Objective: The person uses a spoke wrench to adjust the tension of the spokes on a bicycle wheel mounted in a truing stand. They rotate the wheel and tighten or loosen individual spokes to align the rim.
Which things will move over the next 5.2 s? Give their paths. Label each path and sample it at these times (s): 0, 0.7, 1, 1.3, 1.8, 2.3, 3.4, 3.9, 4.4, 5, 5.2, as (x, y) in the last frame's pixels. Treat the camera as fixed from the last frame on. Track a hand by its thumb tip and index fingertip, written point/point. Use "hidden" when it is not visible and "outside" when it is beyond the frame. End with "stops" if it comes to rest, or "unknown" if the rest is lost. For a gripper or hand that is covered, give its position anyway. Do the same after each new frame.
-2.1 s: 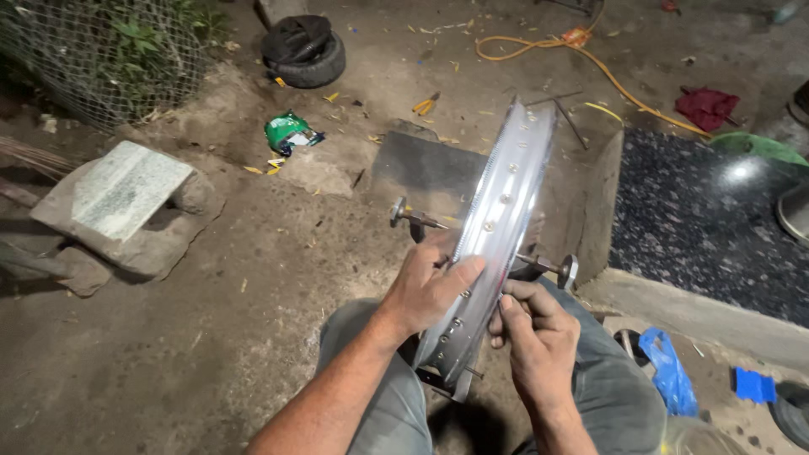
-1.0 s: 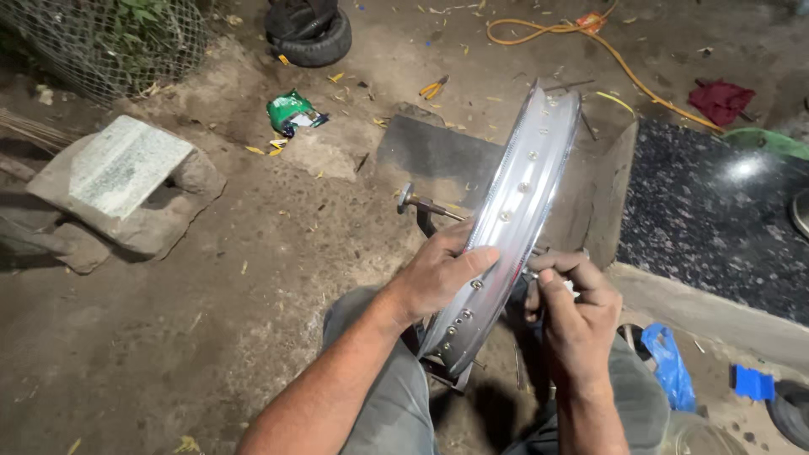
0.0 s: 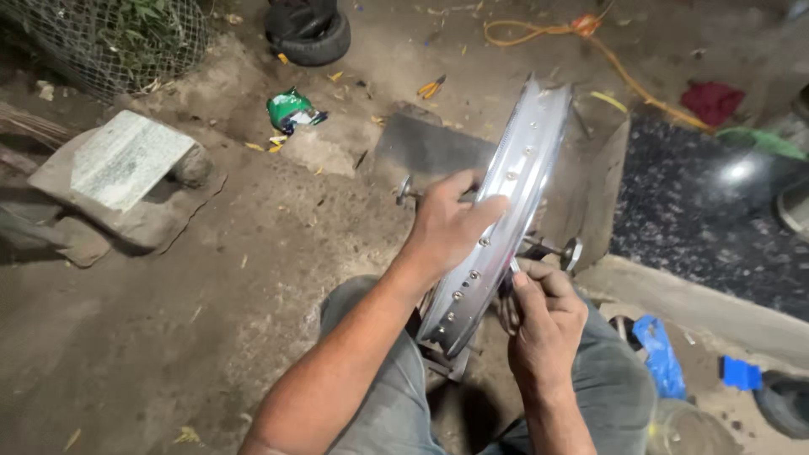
small metal spoke wrench: (516, 268) (536, 249) (544, 233) (553, 195) (552, 203) hidden (536, 243) (512, 249) (524, 227) (539, 201) (542, 221)
left hand: (499, 205)/(504, 190) (485, 223)/(490, 210) (488, 223)/(494, 209) (487, 225)/(499, 205) (488, 225)/(502, 219) (490, 218)/(494, 213) (483, 242)/(499, 231) (490, 219)/(491, 210) (489, 224)/(498, 233) (490, 226)/(512, 215) (488, 223)/(505, 218)
right hand: (517, 275)/(509, 265) (522, 244)/(519, 237) (527, 220)/(530, 210) (542, 198)/(544, 193) (543, 211)/(542, 208) (490, 271)/(483, 269) (528, 243)/(533, 243) (513, 261)/(512, 262) (513, 245)/(511, 256) (520, 202)/(527, 186) (535, 224)/(536, 209)

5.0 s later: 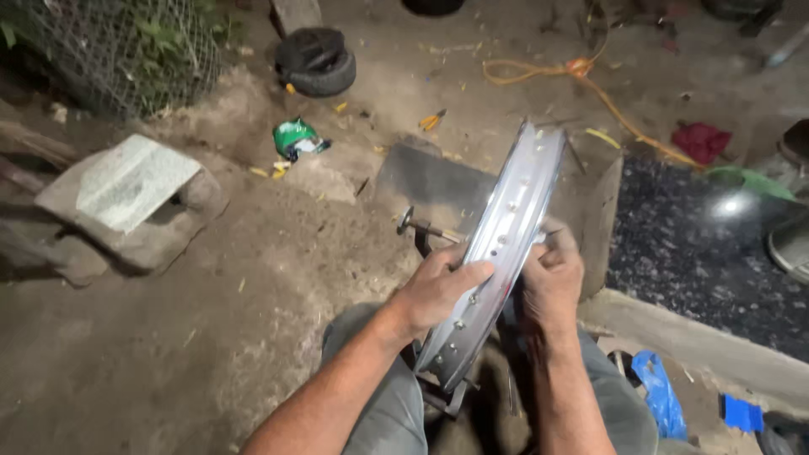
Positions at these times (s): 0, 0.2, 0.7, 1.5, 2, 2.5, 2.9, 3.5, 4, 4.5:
small metal spoke wrench: (538, 238) (541, 258) (542, 268) (542, 284) (502, 326) (520, 316) (526, 291) (531, 262) (499, 311) (525, 294)
left hand: (489, 266)/(511, 253) (487, 262)/(504, 256) (491, 251)/(502, 254) (488, 273)/(509, 265) (494, 274)/(513, 247) (503, 259)/(507, 231) (499, 262)/(499, 242) (484, 262)/(488, 250) stops
right hand: (519, 239)/(526, 222) (534, 261)/(535, 246) (493, 309)/(489, 293) (532, 284)/(534, 272) (510, 323)/(515, 328) (525, 325)/(517, 315) (514, 287)/(510, 278) (527, 261)/(530, 250) (487, 308)/(493, 317) (525, 294)/(518, 293)

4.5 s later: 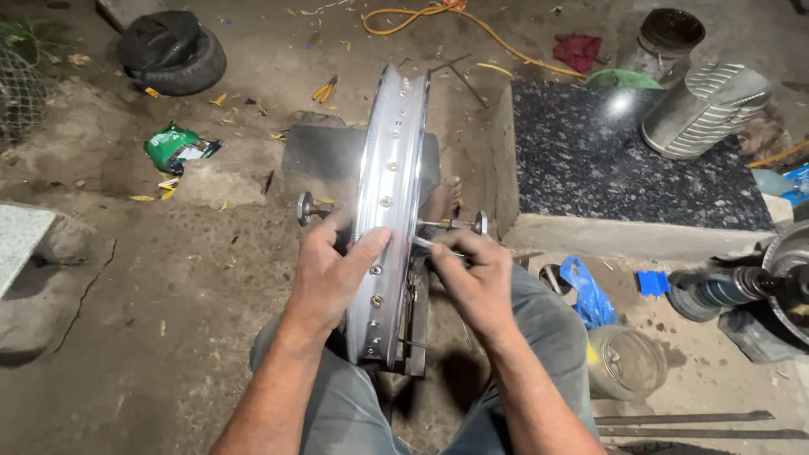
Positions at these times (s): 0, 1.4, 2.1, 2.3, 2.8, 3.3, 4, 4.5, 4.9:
silver spoked wheel: (387, 216) (388, 213) (401, 200) (391, 201) (391, 205) (395, 192) (387, 209) stops
small metal spoke wrench: (436, 248) hidden hidden hidden hidden hidden (430, 259) (452, 225) (445, 263)
left hand: (384, 236)/(387, 211) (383, 240)/(394, 229) (398, 229)/(389, 215) (393, 234)/(399, 232) (395, 241)/(405, 233) (388, 238)/(395, 212) (386, 230)/(383, 212) (380, 230)/(397, 208) (385, 228)/(395, 201)
right hand: (436, 248)/(430, 249) (410, 277)/(408, 273) (420, 257)/(413, 245) (415, 253)/(410, 242) (405, 207)/(402, 185) (411, 278)/(407, 275) (414, 256)/(413, 262) (425, 221)/(430, 213) (438, 253)/(450, 258)

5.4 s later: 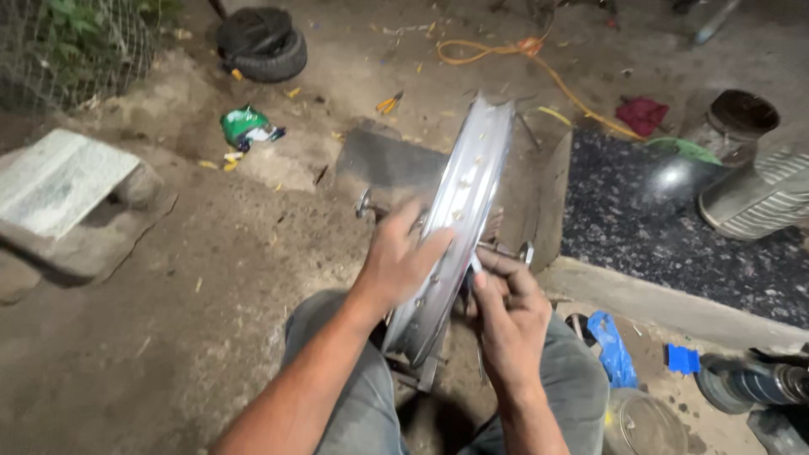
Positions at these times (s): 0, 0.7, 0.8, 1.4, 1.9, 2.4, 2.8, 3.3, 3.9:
silver spoked wheel: (453, 227) (447, 225) (448, 224) (441, 224) (444, 233) (448, 217) (449, 215) (441, 220) (441, 216)
small metal spoke wrench: (475, 264) (481, 250) (480, 250) (474, 248) (493, 226) (480, 244) (470, 266) (477, 259) (486, 250)
left hand: (451, 225)/(449, 201) (439, 251)/(440, 235) (437, 252)/(436, 231) (436, 251)/(437, 231) (436, 260)/(443, 240) (437, 253)/(445, 242) (437, 251)/(444, 240) (433, 247)/(438, 216) (434, 245)/(447, 233)
right hand: (478, 276)/(476, 259) (472, 251)/(472, 240) (468, 249)/(468, 238) (482, 251)/(481, 244) (482, 234)/(482, 219) (487, 235)/(483, 233) (468, 269)/(472, 269) (466, 268)/(461, 270) (481, 243)/(488, 234)

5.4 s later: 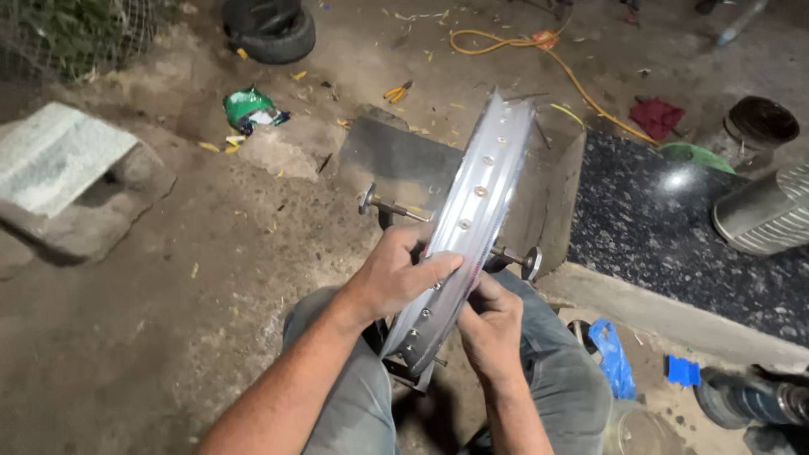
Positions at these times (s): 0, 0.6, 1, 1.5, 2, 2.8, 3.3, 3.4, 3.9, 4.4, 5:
silver spoked wheel: (463, 231) (462, 241) (467, 241) (461, 249) (463, 240) (456, 242) (453, 239) (453, 239) (456, 237) (460, 245) (455, 231)
small metal spoke wrench: hidden (481, 286) (491, 300) (484, 292) (477, 284) (470, 293) (508, 255) (502, 226) (500, 237) (467, 289) (478, 264)
left hand: (449, 263)/(463, 252) (454, 266)/(464, 243) (456, 251)/(441, 244) (452, 257)/(446, 248) (450, 254)/(460, 247) (454, 269)/(445, 227) (450, 262)/(463, 246) (450, 258)/(464, 250) (452, 264)/(468, 249) (455, 250)/(458, 219) (445, 251)/(449, 235)
right hand: (452, 292)/(451, 281) (489, 292)/(484, 295) (473, 285)/(467, 286) (476, 285)/(469, 293) (484, 281)/(486, 285) (478, 302)/(474, 308) (490, 238)/(492, 233) (486, 223)/(495, 209) (487, 245)/(499, 225) (467, 298)/(471, 279) (476, 259)/(475, 250)

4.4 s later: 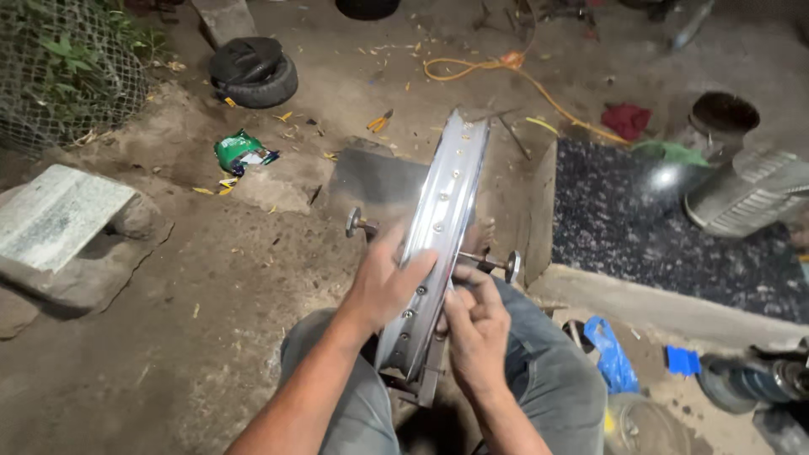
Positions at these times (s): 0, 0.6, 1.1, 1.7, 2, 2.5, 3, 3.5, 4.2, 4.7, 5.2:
small metal spoke wrench: (450, 286) (456, 260) (461, 257) (458, 268) (457, 279) (481, 247) hidden hidden (475, 263) (472, 238) (449, 274)
left hand: (430, 248)/(431, 219) (421, 250)/(426, 235) (424, 249)/(428, 236) (422, 251)/(422, 229) (429, 257)/(438, 244) (427, 260)/(439, 245) (429, 262)/(438, 252) (434, 235)/(428, 211) (426, 250)/(435, 251) (419, 257)/(432, 251) (427, 247)/(427, 225)
right hand: (450, 294)/(453, 276) (454, 255)/(452, 247) (460, 256)/(465, 253) (466, 267)/(461, 268) (439, 277)/(435, 271) (469, 249)/(473, 237) (438, 292)/(433, 283) (433, 264)/(435, 241) (463, 259)/(461, 264) (454, 240)/(458, 234) (458, 281)/(454, 283)

